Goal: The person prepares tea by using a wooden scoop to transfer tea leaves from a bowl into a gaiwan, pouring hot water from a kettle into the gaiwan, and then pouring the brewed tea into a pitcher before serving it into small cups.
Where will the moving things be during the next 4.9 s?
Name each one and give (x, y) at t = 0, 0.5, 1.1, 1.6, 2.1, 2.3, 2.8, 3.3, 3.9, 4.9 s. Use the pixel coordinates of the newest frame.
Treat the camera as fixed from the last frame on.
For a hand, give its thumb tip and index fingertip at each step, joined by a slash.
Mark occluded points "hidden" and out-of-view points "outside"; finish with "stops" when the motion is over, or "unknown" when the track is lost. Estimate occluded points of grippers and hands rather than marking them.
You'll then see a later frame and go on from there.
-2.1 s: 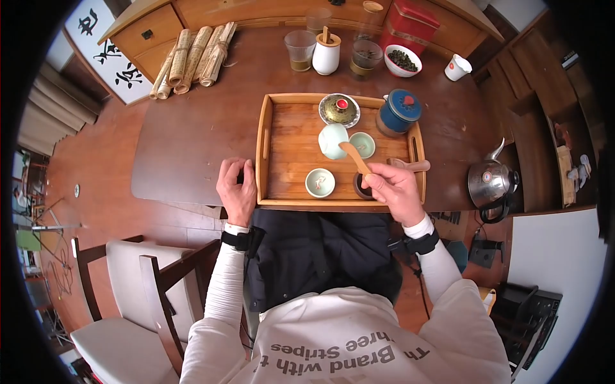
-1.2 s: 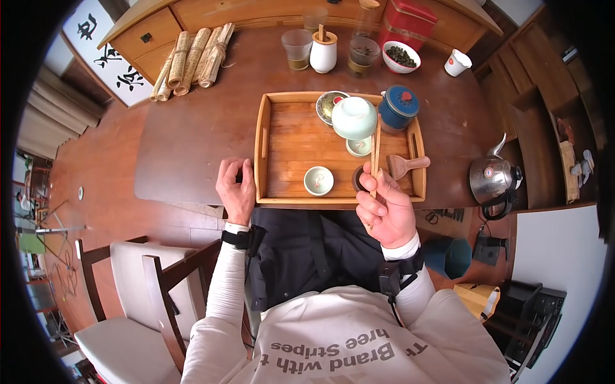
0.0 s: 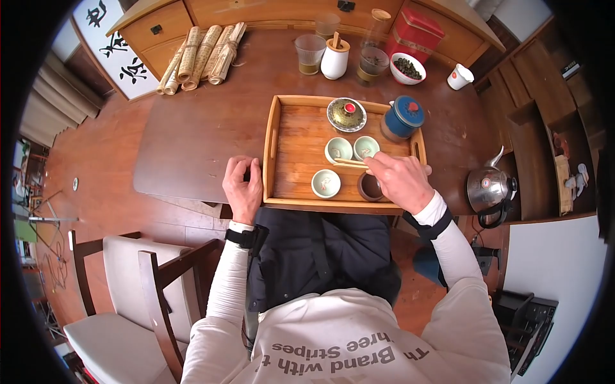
bamboo tea tongs: (359, 164) (362, 171) (365, 180) (367, 171) (406, 174) (403, 178) (396, 180) (384, 172) (395, 161) (380, 163)
right hand: (375, 172)/(371, 164) (380, 181)/(376, 175) (383, 187)/(383, 185) (387, 178)/(385, 175) (422, 186)/(412, 169) (419, 189)/(412, 175) (411, 192)/(406, 181) (401, 178)/(397, 171) (411, 169)/(409, 160) (397, 168)/(395, 160)

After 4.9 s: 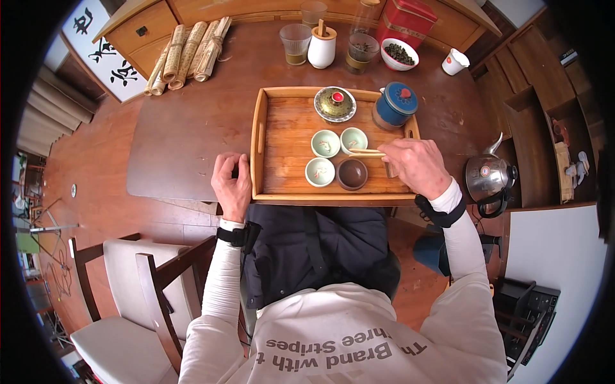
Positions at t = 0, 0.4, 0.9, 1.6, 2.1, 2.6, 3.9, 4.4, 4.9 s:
bamboo tea tongs: (372, 154) (382, 153) (402, 169) (380, 172) (387, 119) outside (323, 25) stops
left hand: (243, 157)/(242, 160) (243, 156)/(242, 159) (243, 156)/(241, 160) (243, 155)/(242, 159) (243, 157)/(242, 160) (242, 157)/(241, 161) (241, 157)/(240, 160) (306, 111)/(300, 99) (339, 101)/(326, 90)
right hand: (390, 159)/(388, 150) (400, 160)/(398, 154) (416, 178)/(416, 169) (386, 190)/(385, 180) (391, 140)/(390, 128) outside/(353, 0) (515, 204)/(518, 202) (504, 203)/(494, 202) (503, 203)/(492, 203)

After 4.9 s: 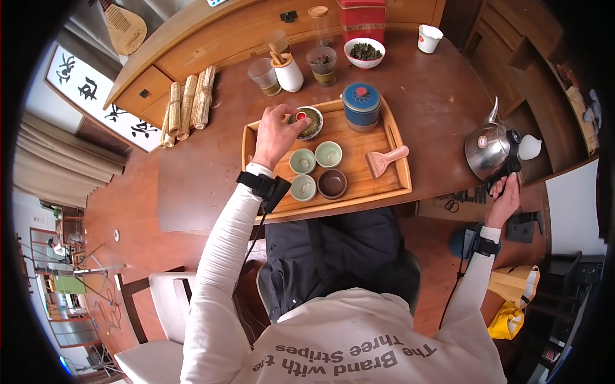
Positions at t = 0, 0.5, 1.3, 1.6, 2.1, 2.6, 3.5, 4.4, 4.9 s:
olive gaiwan lid with red knob: (304, 120) (303, 120) (288, 113) (301, 121) (302, 122) (303, 123) (308, 123) (271, 111) (247, 130)
patterned gaiwan bowl: (307, 125) (307, 125) (307, 125) (307, 125) (307, 125) (307, 125) (312, 126) (280, 115) (254, 132)
steel gooseneck kettle: (490, 150) (484, 143) (477, 141) (484, 144) (478, 135) stops
left hand: (304, 120)/(293, 113) (304, 121)/(292, 115) (286, 110)/(284, 110) (303, 122)/(293, 115) (307, 119)/(296, 113) (296, 111)/(300, 115) (312, 114)/(301, 117) (266, 96)/(282, 100) (243, 115)/(260, 118)
right hand: (513, 175)/(502, 178) (511, 163)/(498, 169) (508, 158)/(494, 165) (507, 156)/(494, 165) (529, 165)/(519, 165) (524, 200)/(517, 198) (478, 183)/(475, 177) (369, 92)/(375, 89) (281, 56)/(279, 41)

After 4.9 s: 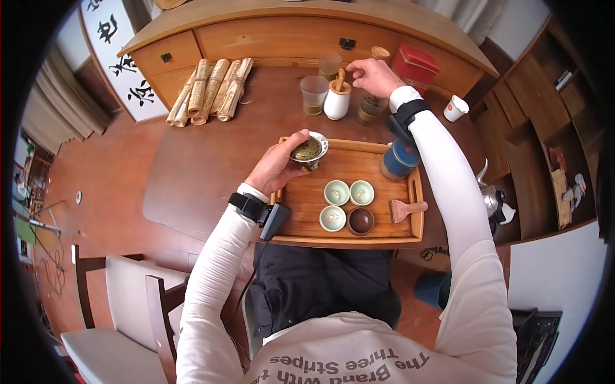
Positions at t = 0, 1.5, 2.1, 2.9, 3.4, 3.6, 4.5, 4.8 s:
bamboo tea tongs: (341, 78) (392, 119) (386, 134) (335, 147) (375, 120) (413, 102) (393, 89) (399, 85)
olive gaiwan lid with red knob: (307, 148) (314, 156) (293, 165) (288, 176) (285, 182) stops
patterned gaiwan bowl: (309, 151) (318, 160) (316, 162) (319, 159) (363, 112) (392, 87) (382, 86) (382, 89)
left hand: (304, 129)/(313, 137) (317, 146)/(305, 140) (289, 162)/(282, 155) (325, 177)/(302, 148) (375, 134)/(347, 93) (397, 110)/(381, 64) (375, 94)/(392, 73) (372, 94)/(389, 73)
right hand: (348, 85)/(348, 69) (394, 131)/(389, 125) (394, 144)/(384, 134) (354, 150)/(353, 145) (398, 124)/(391, 117) (432, 109)/(427, 105) (410, 93)/(408, 92) (416, 90)/(408, 87)

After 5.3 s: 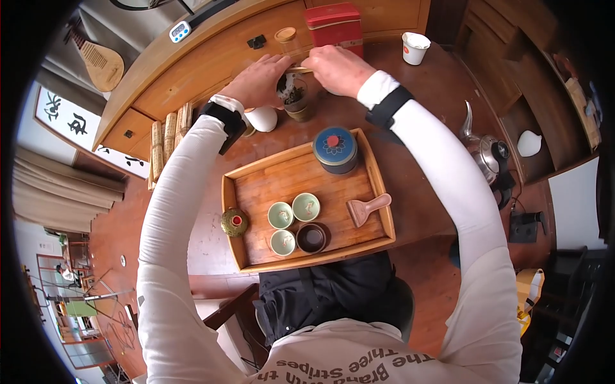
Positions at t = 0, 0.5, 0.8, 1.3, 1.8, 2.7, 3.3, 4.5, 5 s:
bamboo tea tongs: (303, 70) (312, 85) (314, 79) (306, 85) (304, 74) (303, 70) (281, 68) (308, 64) (353, 202)
patterned gaiwan bowl: (285, 85) (284, 83) (283, 83) (276, 81) (276, 81) (237, 72) (277, 73) (237, 79) (237, 156)
left hand: (280, 101)/(294, 60) (277, 102)/(291, 63) (276, 103)/(288, 62) (269, 99)/(280, 58) (270, 99)/(282, 59) (255, 95)/(224, 48) (282, 98)/(274, 47) (260, 93)/(219, 61) (253, 169)/(222, 146)
right hand: (319, 67)/(312, 68) (325, 81)/(327, 82) (336, 74)/(333, 74) (324, 73)/(317, 76) (325, 70)/(319, 73) (321, 64)/(314, 60) (305, 61)/(303, 61) (330, 73)/(323, 63) (375, 208)/(366, 197)

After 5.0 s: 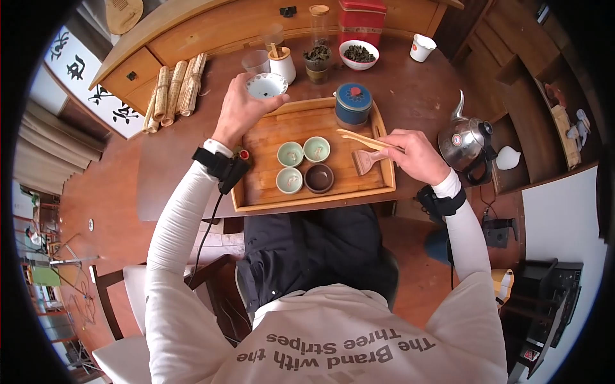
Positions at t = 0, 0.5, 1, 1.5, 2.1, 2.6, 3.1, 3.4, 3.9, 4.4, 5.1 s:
bamboo tea tongs: (368, 141) (375, 88) (298, 92) (254, 109) (255, 114) (277, 120) (275, 121) (273, 122) (269, 124) (272, 123) (266, 118)
patterned gaiwan bowl: (266, 87) (290, 119) stops
steel gooseneck kettle: (464, 144) (464, 144) (464, 144) (464, 144) (462, 138) (468, 123) (370, 119) (349, 123) (339, 97) (328, 101) (457, 145)
left hand: (283, 98)/(252, 78) (303, 136)/(278, 104) (292, 107)/(291, 103) (250, 112)/(256, 123) (245, 125)/(239, 129) (248, 128)/(252, 125) (253, 119)/(253, 120) (251, 119)/(253, 117) (248, 123)/(252, 120) stops
right hand: (388, 148)/(380, 138) (386, 113)/(381, 119) (311, 116)/(308, 121) (444, 159)/(449, 147) (479, 166)/(474, 166) (507, 139)/(495, 148) (386, 88)/(390, 101) (319, 89)/(339, 89) (264, 68)/(314, 66) (249, 84)/(297, 65) (495, 149)/(484, 160)

